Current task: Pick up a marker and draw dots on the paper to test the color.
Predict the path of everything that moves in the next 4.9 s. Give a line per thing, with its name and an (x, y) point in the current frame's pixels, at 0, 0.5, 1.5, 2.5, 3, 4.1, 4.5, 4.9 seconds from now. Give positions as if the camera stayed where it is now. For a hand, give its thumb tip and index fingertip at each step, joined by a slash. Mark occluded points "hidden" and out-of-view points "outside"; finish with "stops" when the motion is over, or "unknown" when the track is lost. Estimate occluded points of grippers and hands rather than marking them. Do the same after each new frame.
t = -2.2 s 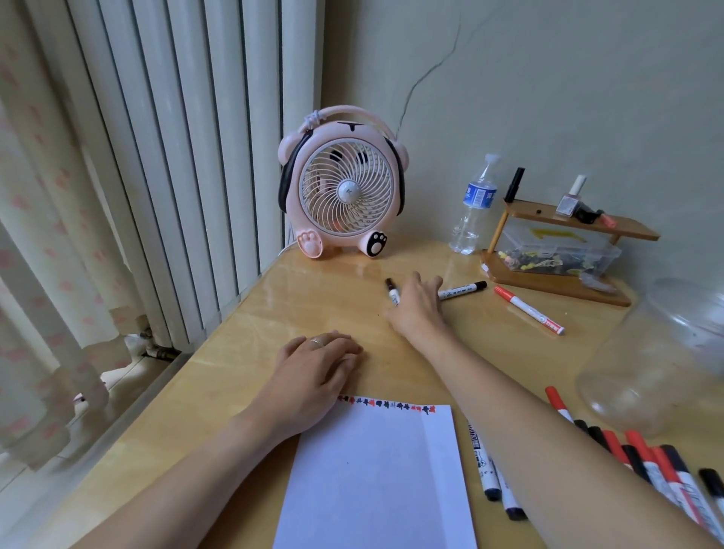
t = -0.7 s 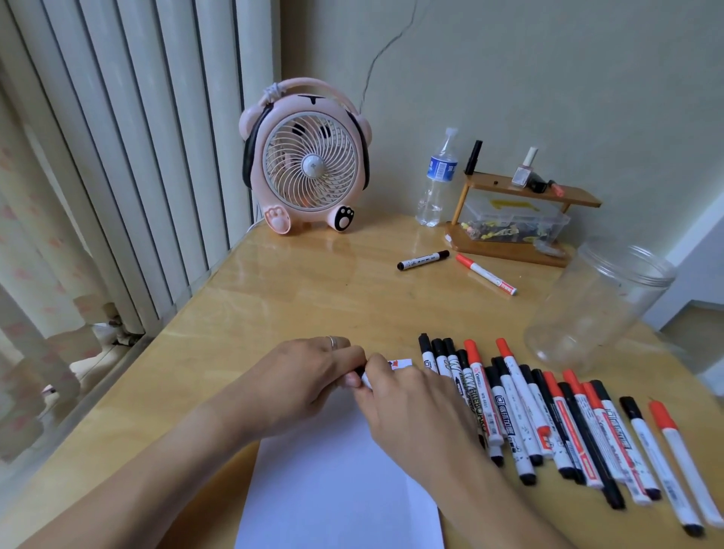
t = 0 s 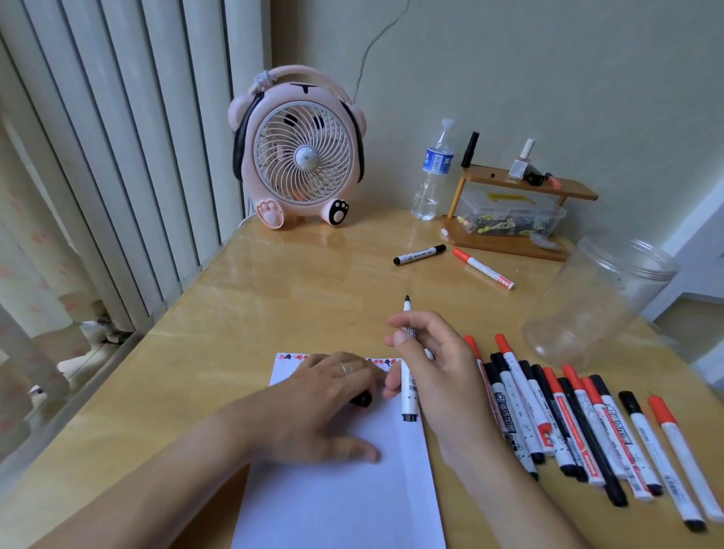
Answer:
white marker with black ends: (408, 364) (395, 374) (382, 369) (387, 369) (394, 368) (393, 364) (386, 376) (383, 378)
black marker cap: (361, 398) (315, 351) hidden hidden (313, 357) (343, 350) (344, 363) (339, 358)
white sheet of paper: (339, 464) (265, 493) stops
left hand: (384, 456)/(379, 402) (325, 352)/(340, 334) (351, 407)/(368, 357) (349, 407)/(364, 358) (302, 366)/(333, 351) (340, 346)/(348, 352) (340, 354)/(340, 371) (337, 353)/(345, 364)
right hand: (402, 336)/(388, 325) (381, 338)/(359, 357) (367, 365)/(378, 373) (370, 366)/(379, 372) (376, 364)/(381, 372) (393, 349)/(391, 361) (394, 360)/(395, 371) (375, 359)/(367, 362)

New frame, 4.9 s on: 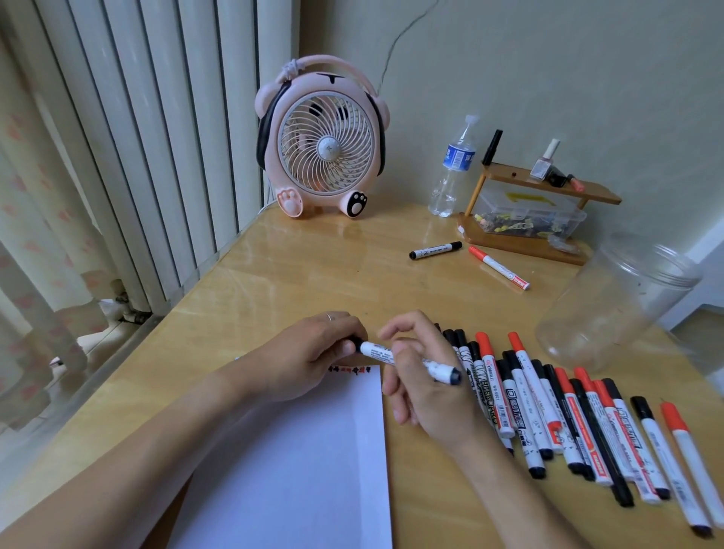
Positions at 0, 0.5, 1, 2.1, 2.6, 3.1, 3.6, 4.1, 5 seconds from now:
white marker with black ends: (405, 360) (404, 360) (430, 365) (441, 360) (441, 360) (441, 360) (441, 360) hidden hidden
black marker cap: (355, 344) (406, 324) (426, 334) (427, 337) (427, 337) (427, 337) (427, 337) hidden hidden
white and red marker: (499, 267) (499, 267) (499, 267) (478, 264) (379, 335) (359, 376) (373, 362) (406, 344) (417, 325)
red marker cap: (475, 251) (475, 251) (475, 251) (463, 253) (340, 317) (326, 363) (332, 346) (337, 330) (341, 334)
white sheet of paper: (291, 466) (291, 466) (291, 466) (291, 466) (291, 466) (291, 466) (291, 466) (291, 466) (324, 454)
left hand: (353, 340)/(359, 351) (353, 396)/(365, 328) (369, 354)/(376, 316) (353, 317)/(355, 293) (341, 314)/(350, 317) (314, 272)/(332, 286) (370, 339)/(349, 360) (353, 330)/(343, 336) (364, 408)/(381, 358)
right hand: (391, 347)/(383, 349) (378, 364)/(392, 367) (414, 350)/(430, 369) (492, 266)/(496, 254) (365, 340)/(373, 334) (351, 370)/(360, 375) (364, 356)/(377, 368) (390, 337)/(406, 349) (395, 336)/(389, 312)

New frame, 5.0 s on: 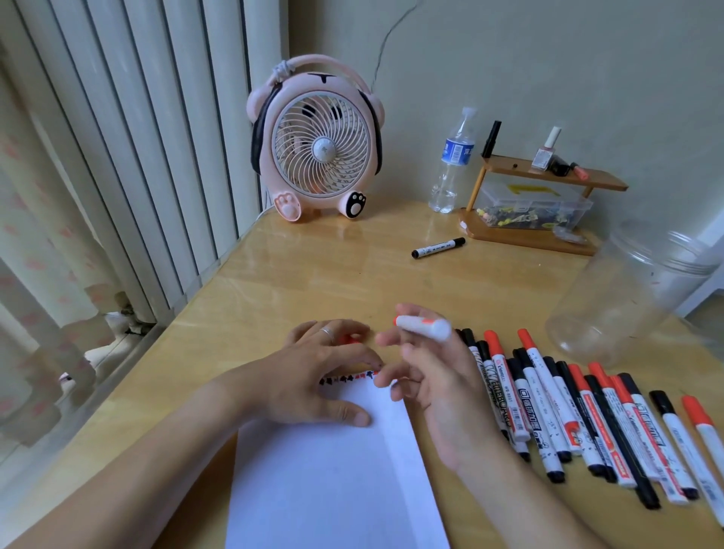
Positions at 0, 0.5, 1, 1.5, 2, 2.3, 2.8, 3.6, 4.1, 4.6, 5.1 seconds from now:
white and red marker: (423, 327) (428, 371) (423, 368) (422, 365) (420, 364) (423, 361) (422, 362) (431, 362) (413, 360) (412, 343) (415, 349)
red marker cap: (347, 338) (347, 338) (347, 338) (347, 338) (347, 338) (347, 338) (347, 338) (341, 344) (356, 343) (361, 348) (366, 354)
white sheet of paper: (331, 470) (301, 477) (298, 483) stops
left hand: (371, 416)/(387, 363) (351, 431)/(368, 379) (345, 429)/(366, 371) (354, 440)/(373, 348) (355, 439)/(375, 348) (355, 440)/(374, 347) (356, 439)/(376, 348) (328, 343)/(361, 333) (350, 345)/(372, 339) (357, 348)/(366, 341) (368, 355)/(366, 348)
right hand: (400, 341)/(393, 316) (392, 344)/(393, 341) (385, 368)/(393, 377) (384, 368)/(390, 374) (382, 369)/(389, 376) (387, 367)/(392, 374) (386, 367)/(391, 373) (389, 352)/(394, 354) (383, 350)/(380, 349) (386, 348)/(387, 338) (388, 346)/(392, 354)

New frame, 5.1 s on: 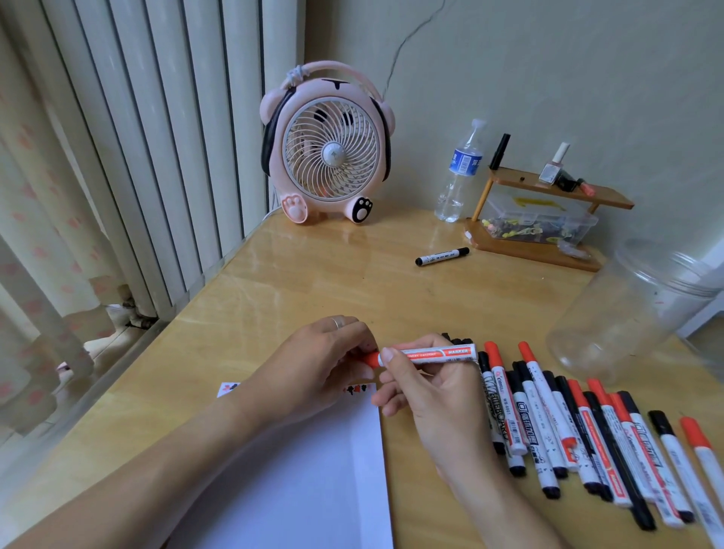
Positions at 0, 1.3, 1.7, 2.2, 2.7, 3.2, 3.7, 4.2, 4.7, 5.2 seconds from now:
white and red marker: (416, 357) (412, 376) (718, 462) outside outside hidden hidden hidden hidden hidden
red marker cap: (366, 359) (393, 348) (681, 409) outside outside hidden hidden hidden hidden hidden
white marker with black ends: (442, 257) (442, 257) (442, 257) (442, 257) (442, 257) (442, 257) (442, 257) (442, 257) (442, 257) (416, 267)
black marker cap: (464, 251) (464, 251) (464, 251) (464, 251) (464, 251) (464, 251) (464, 251) (464, 251) (462, 252) (398, 249)
left hand: (368, 360)/(367, 354) (399, 390)/(390, 335) outside/(685, 548) outside outside outside outside (347, 347)/(358, 325) (323, 327)/(338, 299) (324, 315)/(336, 303)
right hand: (389, 352)/(392, 360) (413, 392)/(407, 370) (713, 484)/(706, 452) outside outside outside outside (441, 330)/(425, 333) (414, 265)/(412, 253) (435, 279)/(432, 270)

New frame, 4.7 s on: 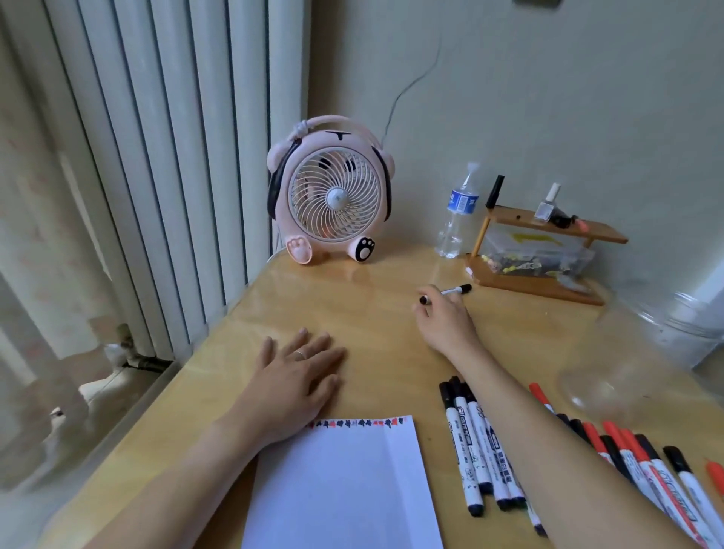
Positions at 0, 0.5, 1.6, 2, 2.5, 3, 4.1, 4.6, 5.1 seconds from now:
white marker with black ends: (446, 294) (420, 304) (401, 414) (422, 419) (354, 490) (419, 407) (356, 407) stops
black marker cap: (465, 289) (401, 287) (355, 393) (316, 369) (316, 383) stops
white sheet of paper: (339, 489) (339, 489) (339, 489) (339, 489) (342, 532) (364, 534) stops
left hand: (333, 374)/(345, 343) (334, 363)/(344, 347) (364, 390)/(354, 402) (322, 373)/(322, 375) (326, 387)/(337, 354) (327, 396)/(322, 345) (317, 388)/(323, 344) stops
right hand: (419, 304)/(416, 293) (441, 318)/(437, 309) (373, 405)/(400, 416) (421, 378)/(392, 354) (313, 539)/(335, 454) (369, 394)/(356, 392) (309, 413)/(325, 419) stops

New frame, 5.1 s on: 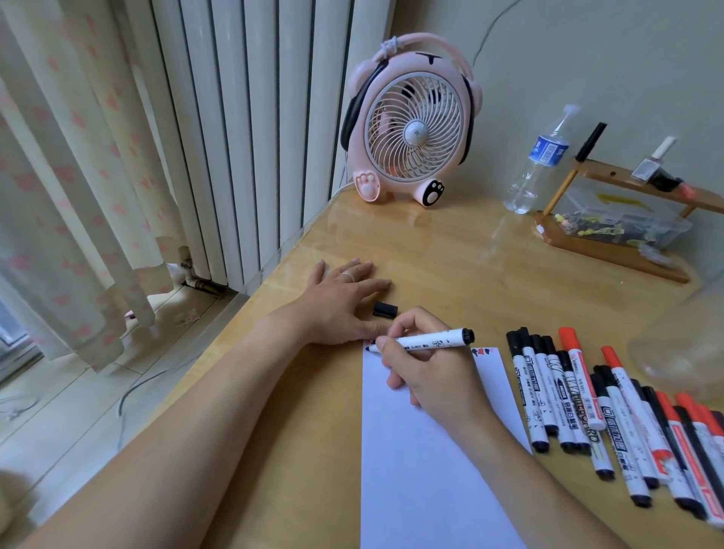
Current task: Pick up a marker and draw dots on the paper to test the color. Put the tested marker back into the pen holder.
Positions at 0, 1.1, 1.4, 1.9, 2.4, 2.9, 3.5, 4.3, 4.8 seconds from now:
white marker with black ends: (422, 342) (460, 332) (475, 332) (454, 320) (477, 331) (490, 328) (508, 357) (514, 370) (514, 370)
black marker cap: (386, 310) (390, 311) (396, 300) (402, 301) (420, 316) (429, 324) (513, 322) (514, 330) (514, 330)
white sheet of paper: (439, 453) (439, 453) (439, 453) (439, 453) (439, 453) (439, 453) (422, 422) (418, 405) (419, 405)
clear plastic jar: (687, 334) (687, 334) (687, 334) (687, 334) (687, 334) (687, 334) (687, 334) (687, 334) (708, 322)
left hand: (390, 322)/(390, 277) (379, 310)/(392, 305) (383, 299)/(398, 294) (410, 307)/(415, 302) (427, 321)/(431, 315) (439, 327)/(441, 328) (447, 375)/(467, 347) (487, 396)/(510, 363) (514, 371)/(503, 365)
right hand: (384, 340)/(399, 347) (420, 319)/(429, 331) (436, 313)/(443, 322) (479, 305)/(426, 304) (483, 313)/(479, 338) (488, 311)/(483, 332) (479, 368)/(494, 368) (656, 341)/(658, 343) (702, 312)/outside

